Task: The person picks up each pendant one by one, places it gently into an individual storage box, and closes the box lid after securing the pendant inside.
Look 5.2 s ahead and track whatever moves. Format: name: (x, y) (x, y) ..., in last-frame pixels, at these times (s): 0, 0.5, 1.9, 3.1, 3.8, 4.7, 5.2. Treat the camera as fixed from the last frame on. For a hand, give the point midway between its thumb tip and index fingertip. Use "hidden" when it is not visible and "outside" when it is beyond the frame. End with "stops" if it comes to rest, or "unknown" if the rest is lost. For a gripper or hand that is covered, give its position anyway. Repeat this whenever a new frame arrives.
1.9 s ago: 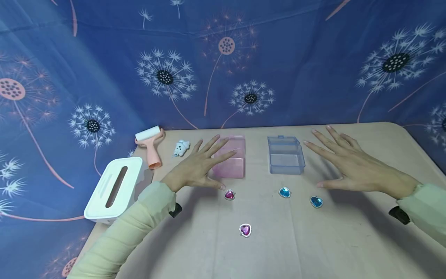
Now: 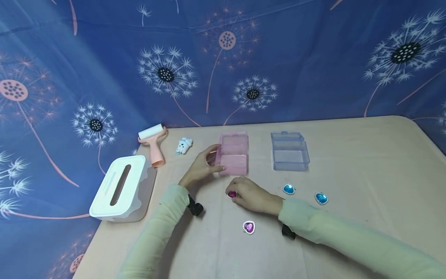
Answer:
pink heart pendant: (232, 194) (231, 196) (224, 155) (225, 162) stops
pink heart pendant: (249, 227) (249, 227) (249, 227) (249, 227) (249, 227) (246, 222) (237, 186)
right hand: (233, 198) (234, 200) (224, 160) (226, 163) (249, 227) (249, 227) (239, 192)

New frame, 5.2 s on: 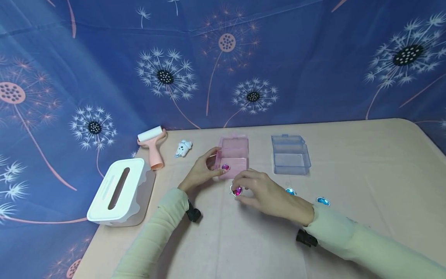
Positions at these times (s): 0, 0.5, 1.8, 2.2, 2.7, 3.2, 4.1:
pink heart pendant: (237, 190) (235, 159) (236, 164) stops
left hand: (226, 160) (226, 159) (226, 160) (227, 160) (245, 142) (289, 154) (290, 155)
right hand: (239, 196) (235, 162) (240, 168) (241, 166) (280, 178) (302, 193) (297, 199)

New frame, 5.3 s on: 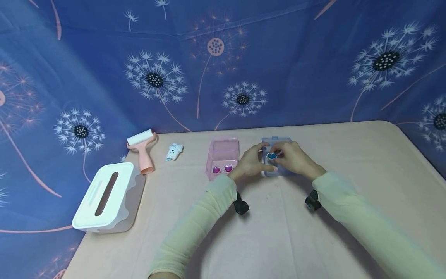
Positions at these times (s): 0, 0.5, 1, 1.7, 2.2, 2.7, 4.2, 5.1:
blue heart pendant: (312, 204) (312, 204) (312, 204) (312, 203) (312, 203) (310, 198) (282, 159) (282, 160)
right hand: (277, 157) (276, 163) (282, 158) (316, 206) (315, 206) (314, 203) (285, 163) (285, 163)

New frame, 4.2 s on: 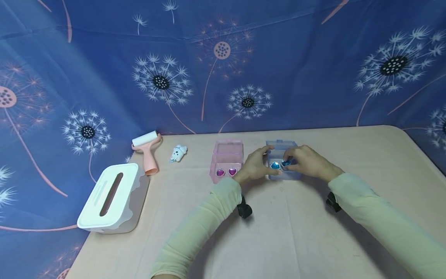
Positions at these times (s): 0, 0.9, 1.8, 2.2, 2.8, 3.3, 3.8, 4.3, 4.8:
left hand: (282, 160) (282, 160) (280, 161) (280, 161) (281, 154) (282, 156) (269, 143) (219, 158) (223, 163)
right hand: (290, 167) (290, 166) (309, 132) (309, 134) (307, 158) (306, 159) (300, 146) (254, 140) (251, 145)

